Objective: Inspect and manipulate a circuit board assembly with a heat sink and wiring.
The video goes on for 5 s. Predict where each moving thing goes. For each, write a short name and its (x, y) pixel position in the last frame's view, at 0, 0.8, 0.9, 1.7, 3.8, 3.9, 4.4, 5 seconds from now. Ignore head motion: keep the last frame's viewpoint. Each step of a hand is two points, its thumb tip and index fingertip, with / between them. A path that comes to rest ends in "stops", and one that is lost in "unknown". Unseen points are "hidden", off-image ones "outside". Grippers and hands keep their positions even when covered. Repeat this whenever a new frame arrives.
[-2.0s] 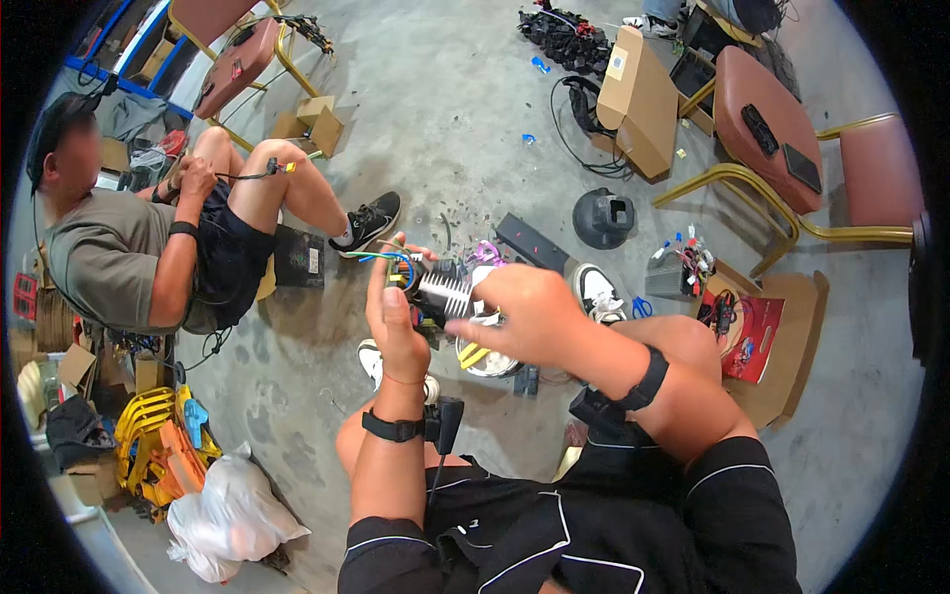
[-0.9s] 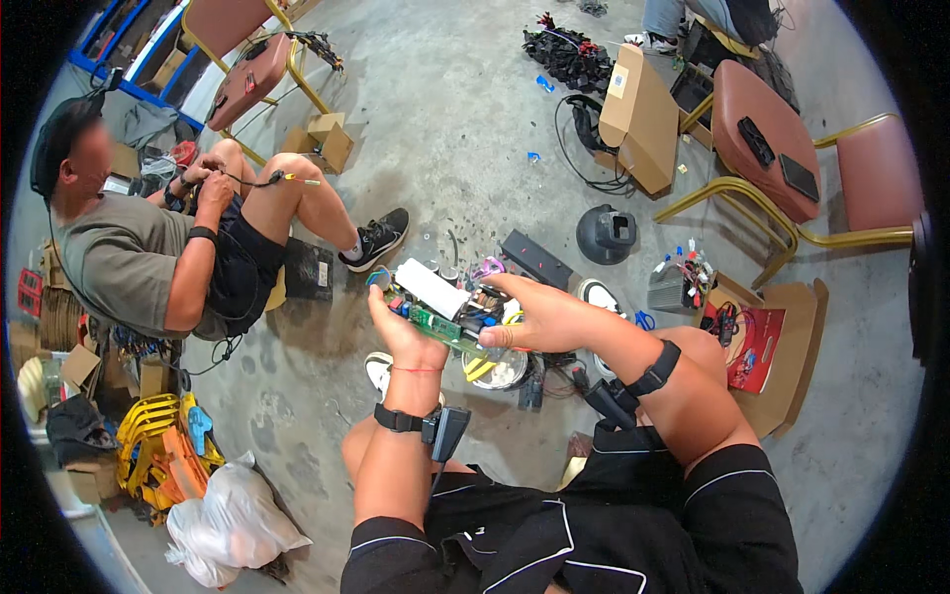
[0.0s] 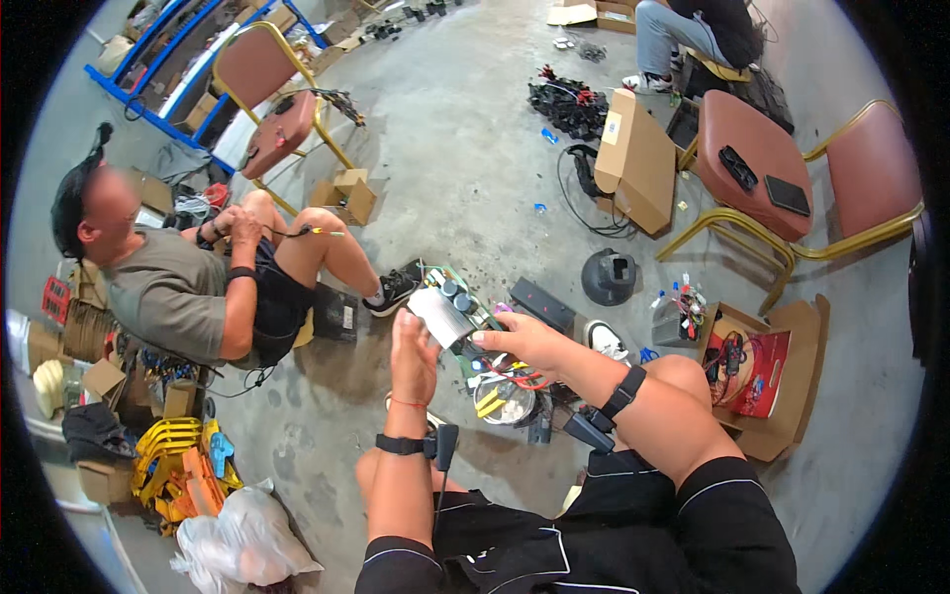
green circuit board with heat sink and wires: (453, 312) (468, 406) (466, 408) (505, 428) (528, 411) (528, 408) (520, 423) (523, 419)
left hand: (405, 315)/(410, 302) (463, 418)/(410, 419) (469, 424)/(414, 424) (512, 444)/(513, 430) (517, 426)/(512, 410) (517, 425)/(513, 408) (508, 433)/(501, 418) (509, 431)/(504, 417)
right hand: (474, 338)/(473, 338) (482, 410)/(491, 403) (485, 411)/(493, 407) (524, 442)/(534, 440) (523, 439)/(529, 391) (523, 441)/(527, 396) (517, 441)/(521, 401) (519, 440)/(528, 394)

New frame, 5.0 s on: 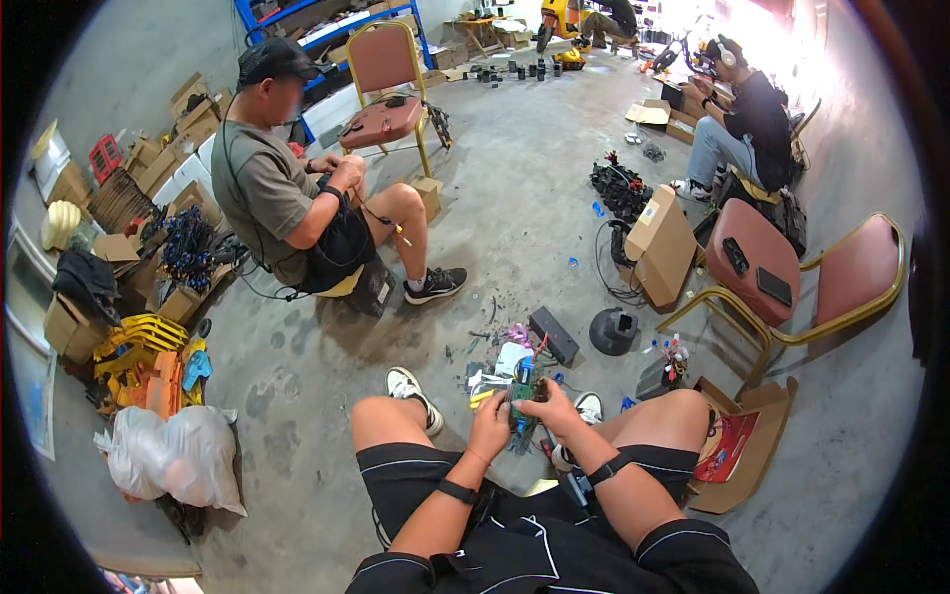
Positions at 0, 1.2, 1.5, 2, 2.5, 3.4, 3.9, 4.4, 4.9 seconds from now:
green circuit board with heat sink and wires: (521, 396) (529, 402) (533, 400) (536, 401) (537, 400) (552, 402) stops
left hand: (505, 405)/(504, 393) (508, 410)/(506, 397) (516, 415)/(515, 398) (518, 422)/(513, 406) (520, 423)/(509, 409) (513, 410)/(505, 417) (513, 417)/(505, 426) stops
right hand: (516, 405)/(530, 379) (522, 408)/(533, 389) (527, 406)/(536, 388) (525, 417)/(539, 391) (524, 419)/(542, 391) (537, 411)/(547, 398) stops

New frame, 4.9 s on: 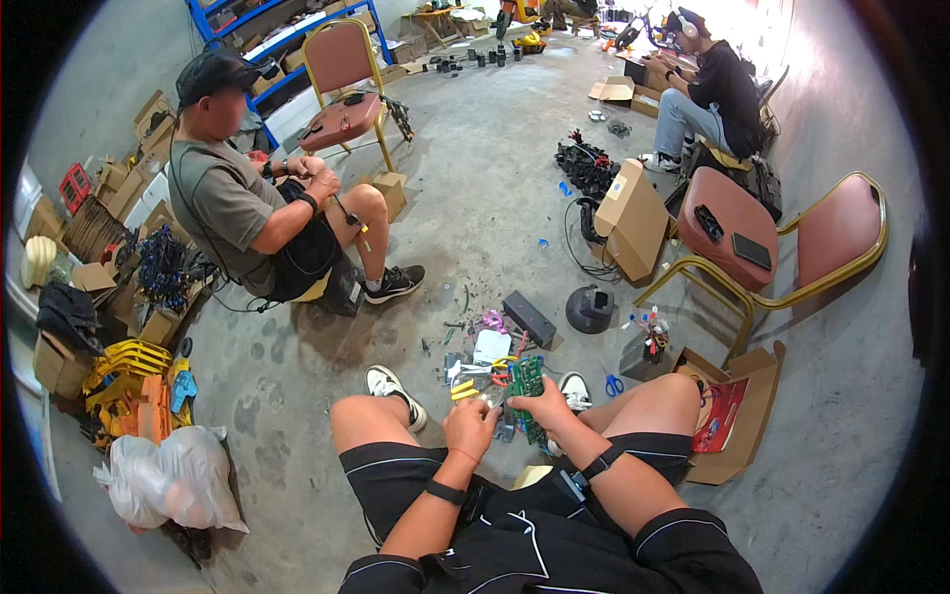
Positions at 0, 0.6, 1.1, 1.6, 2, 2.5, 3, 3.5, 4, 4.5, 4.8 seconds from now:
green circuit board with heat sink and wires: (525, 386) (522, 386) (521, 387) (519, 387) (520, 387) (520, 387) (520, 387) (510, 393) (506, 393) (501, 392) (503, 383)
left hand: (496, 408)/(486, 415) (489, 396)/(483, 420) (492, 402)/(487, 419) (494, 409)/(487, 418) (491, 404)/(482, 408) (494, 399)/(488, 412) (487, 410)/(478, 395) (496, 396)/(493, 385) (491, 396)/(492, 387) (485, 397)/(486, 389) (482, 396)/(479, 386)
right hand: (509, 401)/(522, 383) (508, 402)/(520, 384) (506, 402)/(516, 388) (504, 405)/(515, 387) (504, 404)/(517, 386) (505, 405)/(514, 387) (503, 404)/(515, 387) (509, 393)/(517, 373) (504, 395)/(516, 372) (500, 402)/(510, 366) (497, 402)/(509, 364)

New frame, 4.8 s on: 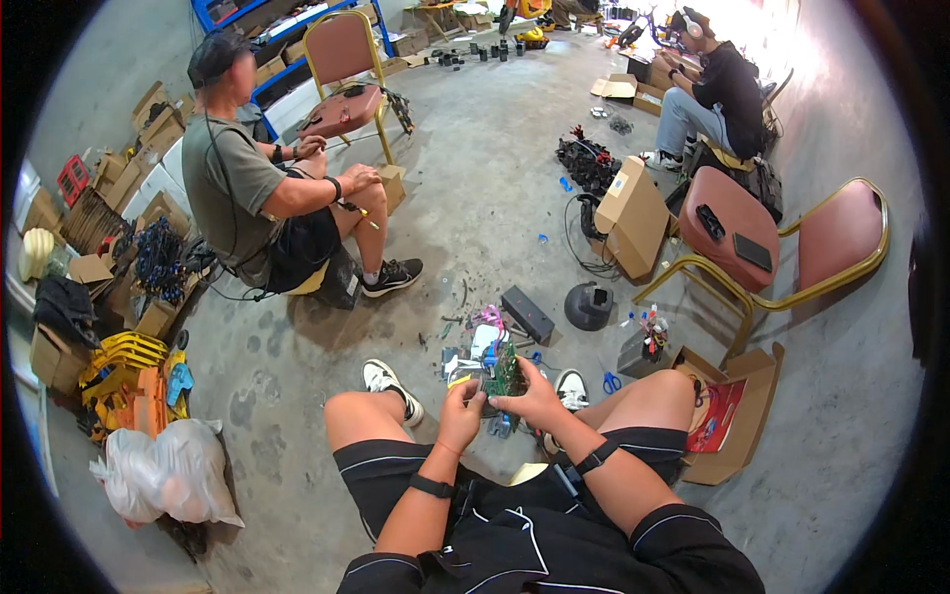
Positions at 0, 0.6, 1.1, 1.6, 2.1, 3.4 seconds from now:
right hand: (495, 399)/(507, 360) (494, 399)/(504, 361) (502, 387)/(501, 370) (514, 369)/(509, 365) (504, 378)/(507, 366) (505, 376)/(502, 375)

